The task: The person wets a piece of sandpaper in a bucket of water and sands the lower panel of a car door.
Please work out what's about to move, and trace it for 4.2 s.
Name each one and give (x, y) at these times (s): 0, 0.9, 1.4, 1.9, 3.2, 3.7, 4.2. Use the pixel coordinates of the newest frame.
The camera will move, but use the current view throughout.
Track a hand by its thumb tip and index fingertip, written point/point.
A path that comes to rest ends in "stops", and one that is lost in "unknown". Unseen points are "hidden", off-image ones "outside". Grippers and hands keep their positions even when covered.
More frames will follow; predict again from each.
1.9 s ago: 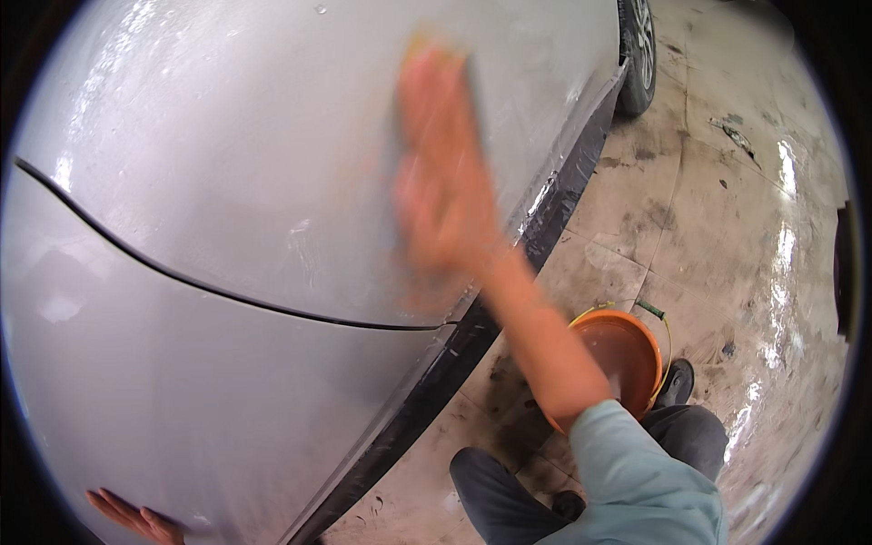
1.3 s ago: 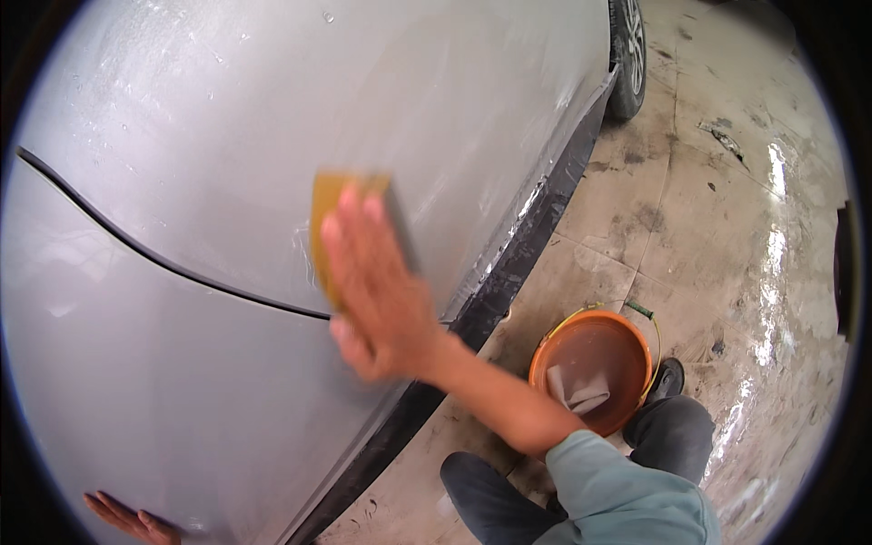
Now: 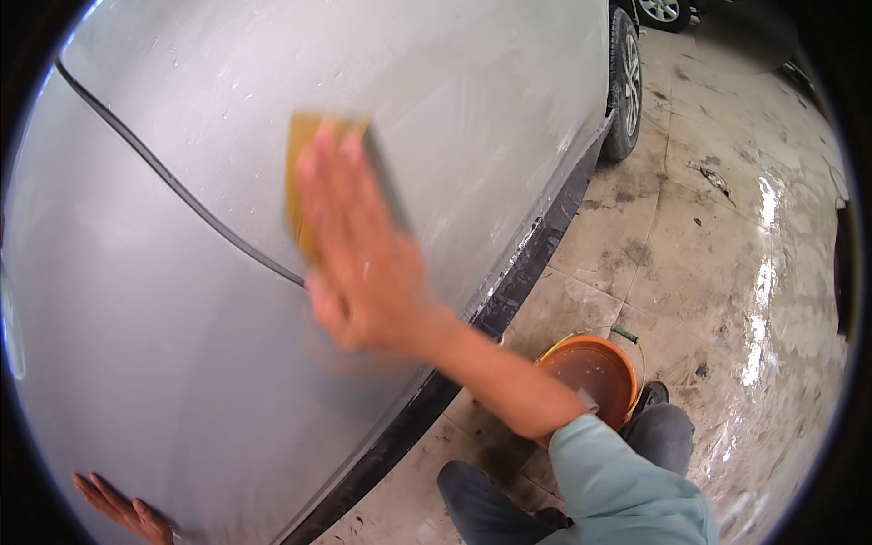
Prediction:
yellow-backed gray sandpaper sheet: (342, 188) (350, 254) (323, 245) (310, 238) (323, 247) (352, 269) (326, 204)
right hand: (319, 248)/(319, 128) (320, 302)/(320, 199) (327, 324)/(294, 229) (299, 324)/(269, 214) (333, 319)/(286, 225) (351, 340)/(314, 250) (313, 287)/(291, 171)

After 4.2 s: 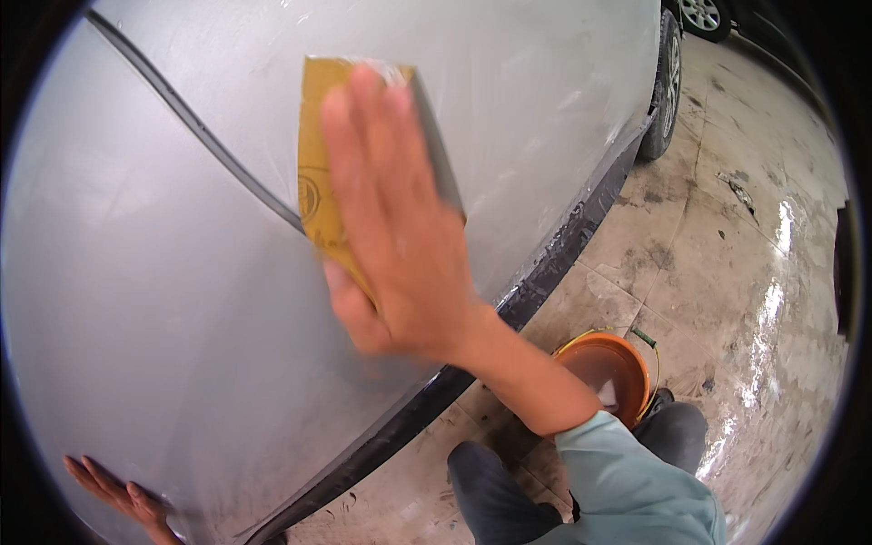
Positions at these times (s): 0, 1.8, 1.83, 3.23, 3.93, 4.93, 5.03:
yellow-backed gray sandpaper sheet: (375, 163) (412, 247) (435, 269) (601, 364) (572, 385) (552, 241) (544, 127)
left hand: (126, 485)/(79, 456) (122, 485)/(73, 456) (123, 485)/(73, 456) (590, 383)/(585, 367) (588, 410)/(576, 378) (530, 332)/(552, 245) (505, 198)/(581, 98)
right hand: (347, 261)/(338, 118) (405, 339)/(402, 240) (413, 343)/(412, 249) (600, 334)/(601, 341) (605, 334)/(600, 333) (619, 311)/(613, 313) (615, 310)/(609, 313)

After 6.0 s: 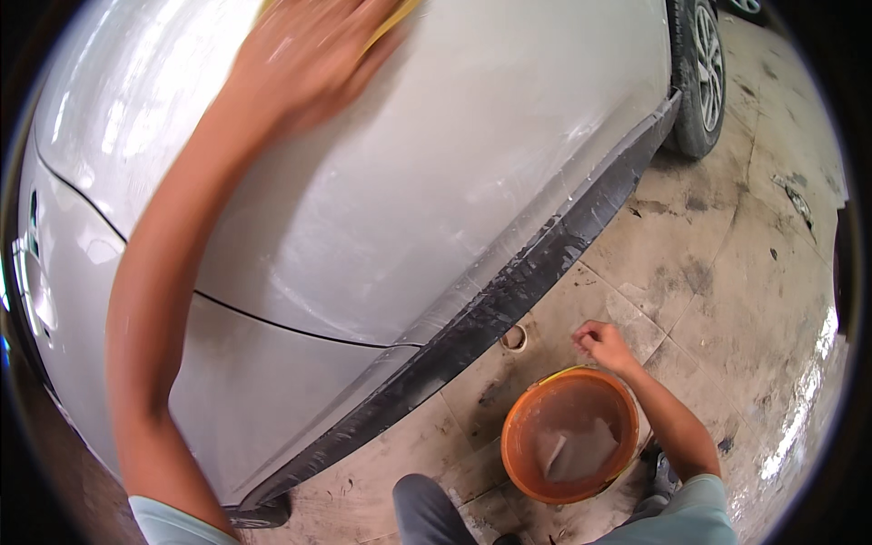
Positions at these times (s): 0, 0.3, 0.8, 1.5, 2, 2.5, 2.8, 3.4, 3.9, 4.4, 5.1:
yellow-backed gray sandpaper sheet: (357, 16) (238, 169) (316, 81) (348, 155) (294, 192) (281, 174) (338, 151) (443, 86) (493, 18) (509, 7) (490, 87)
left hand: (374, 36)/outside (272, 207)/(280, 140) (360, 123)/(373, 49) (371, 200)/(394, 134) (311, 236)/(339, 171) (311, 212)/(326, 142) (362, 204)/(378, 137) (452, 122)/(486, 65) (503, 46)/(529, 10) (537, 33)/outside (500, 143)/(531, 72)
right hand: (585, 340)/(579, 341) (591, 346)/(584, 346) (608, 319)/(602, 316) (610, 325)/(606, 321) (613, 321)/(608, 319) (619, 327)/(616, 326) (613, 338)/(612, 334) (584, 356)/(586, 351) (546, 398)/(535, 384) (549, 399)/(538, 395) (557, 392)/(549, 387)

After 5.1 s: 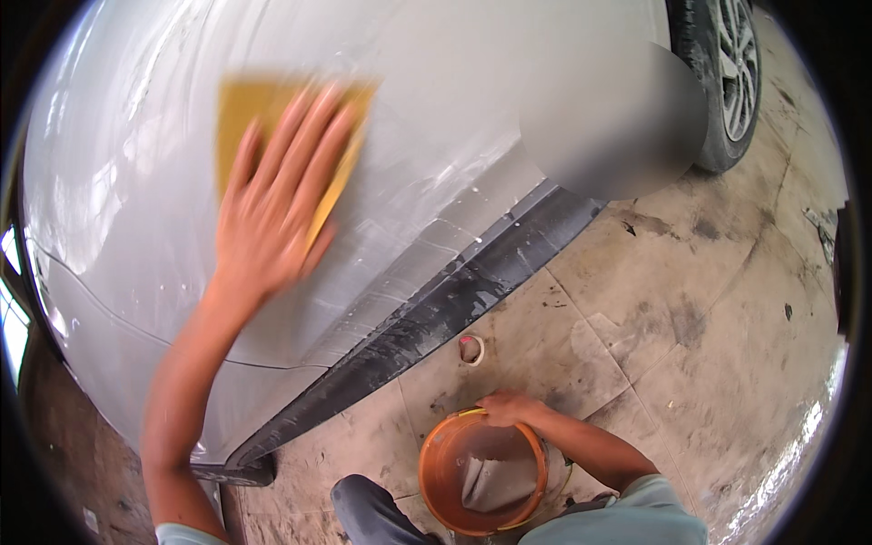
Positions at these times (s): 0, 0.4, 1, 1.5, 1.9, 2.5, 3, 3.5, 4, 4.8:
yellow-backed gray sandpaper sheet: (290, 150) (301, 199) (460, 30) (538, 395) (609, 329) hidden hidden hidden hidden (590, 342)
orange plastic bucket: (482, 471) (482, 471) (482, 465) (557, 426) (601, 360) (628, 349) (626, 350) (622, 353) stops
left hand: (326, 205)/(343, 112) (324, 245)/(348, 166) (471, 87)/(512, 22) (544, 423)/(554, 372) (615, 359)/(618, 329) (641, 379)/(641, 369) (670, 366)/(665, 365) (683, 368)/(679, 367) (671, 369)/(669, 366) (580, 327)/(591, 332)
right hand: (486, 421)/(483, 412) (485, 424)/(481, 414) (462, 416)/(449, 405) (588, 374)/(576, 346) (675, 323)/(665, 293) (692, 311)/(689, 285) (694, 315)/(692, 280) (689, 319)/(686, 280) (655, 362)/(660, 349) (594, 318)/(591, 324)

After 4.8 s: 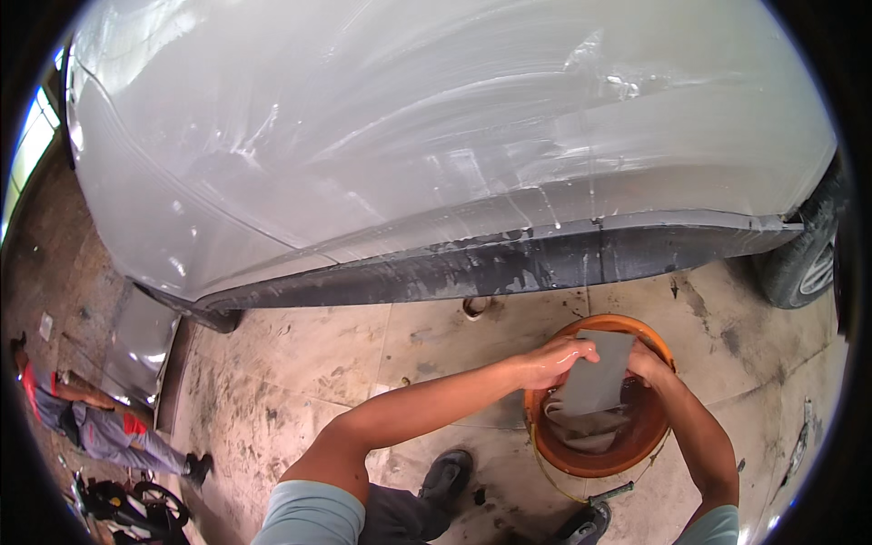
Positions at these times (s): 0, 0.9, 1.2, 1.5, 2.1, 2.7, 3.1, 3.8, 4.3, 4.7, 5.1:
yellow-backed gray sandpaper sheet: (595, 372) (616, 370) (618, 375) (621, 372) (631, 359) (631, 367) (626, 366) (602, 358) (606, 384) (602, 391) (599, 397)
left hand: (600, 358)/(605, 368) (519, 382)/(515, 353) (262, 443)/(267, 444) outside outside (480, 504)/(487, 472) (563, 381)/(553, 373) (583, 356)/(597, 326) (589, 419)/(619, 383) (597, 430)/(599, 418) (609, 393)/(615, 392)
right hand: (611, 351)/(604, 353) (631, 354)/(626, 341) (630, 362)/(625, 346) (637, 357)/(631, 343) (644, 352)/(636, 335) (637, 355)/(641, 333) (639, 356)/(635, 351) (628, 355)/(649, 343) (593, 441)/(594, 430) (599, 440)/(600, 429) (608, 422)/(608, 413)

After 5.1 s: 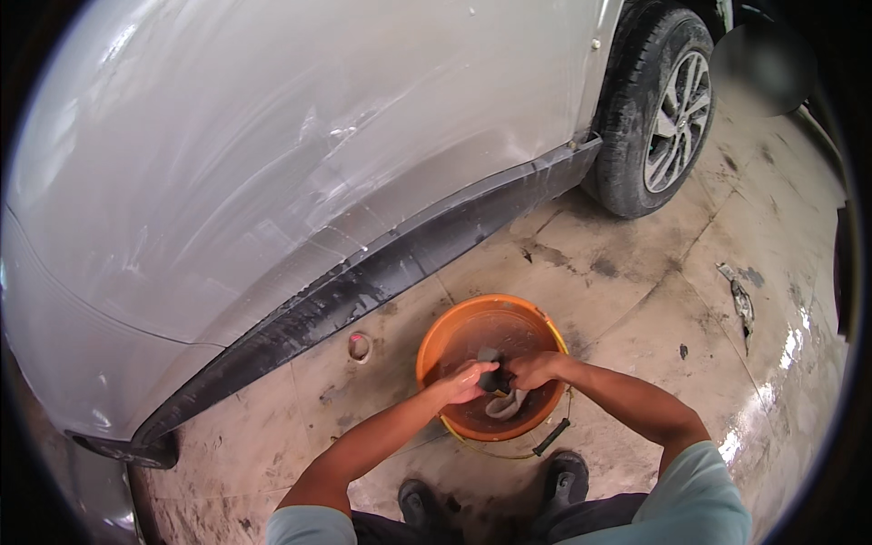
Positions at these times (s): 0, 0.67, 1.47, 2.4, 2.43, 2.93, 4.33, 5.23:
yellow-backed gray sandpaper sheet: (492, 376) (486, 357) hidden (495, 371) (492, 372) (478, 368) hidden hidden
light gray cloth rag: (505, 402) hidden hidden hidden hidden hidden (151, 251) hidden
left hand: (497, 368)/(505, 365) (511, 380)/(508, 362) (506, 375)/(502, 372) (496, 363)/(505, 362) (489, 362)/(500, 361) (467, 383)/(480, 348) (483, 407)/(487, 391) (500, 337)/(503, 331)
right hand: (512, 390)/(509, 384) (500, 421)/(504, 413) (505, 417)/(511, 409) (498, 417)/(503, 407) (494, 416)/(498, 407) (510, 402)/(505, 393) (134, 267)/(126, 261) (515, 340)/(513, 326)

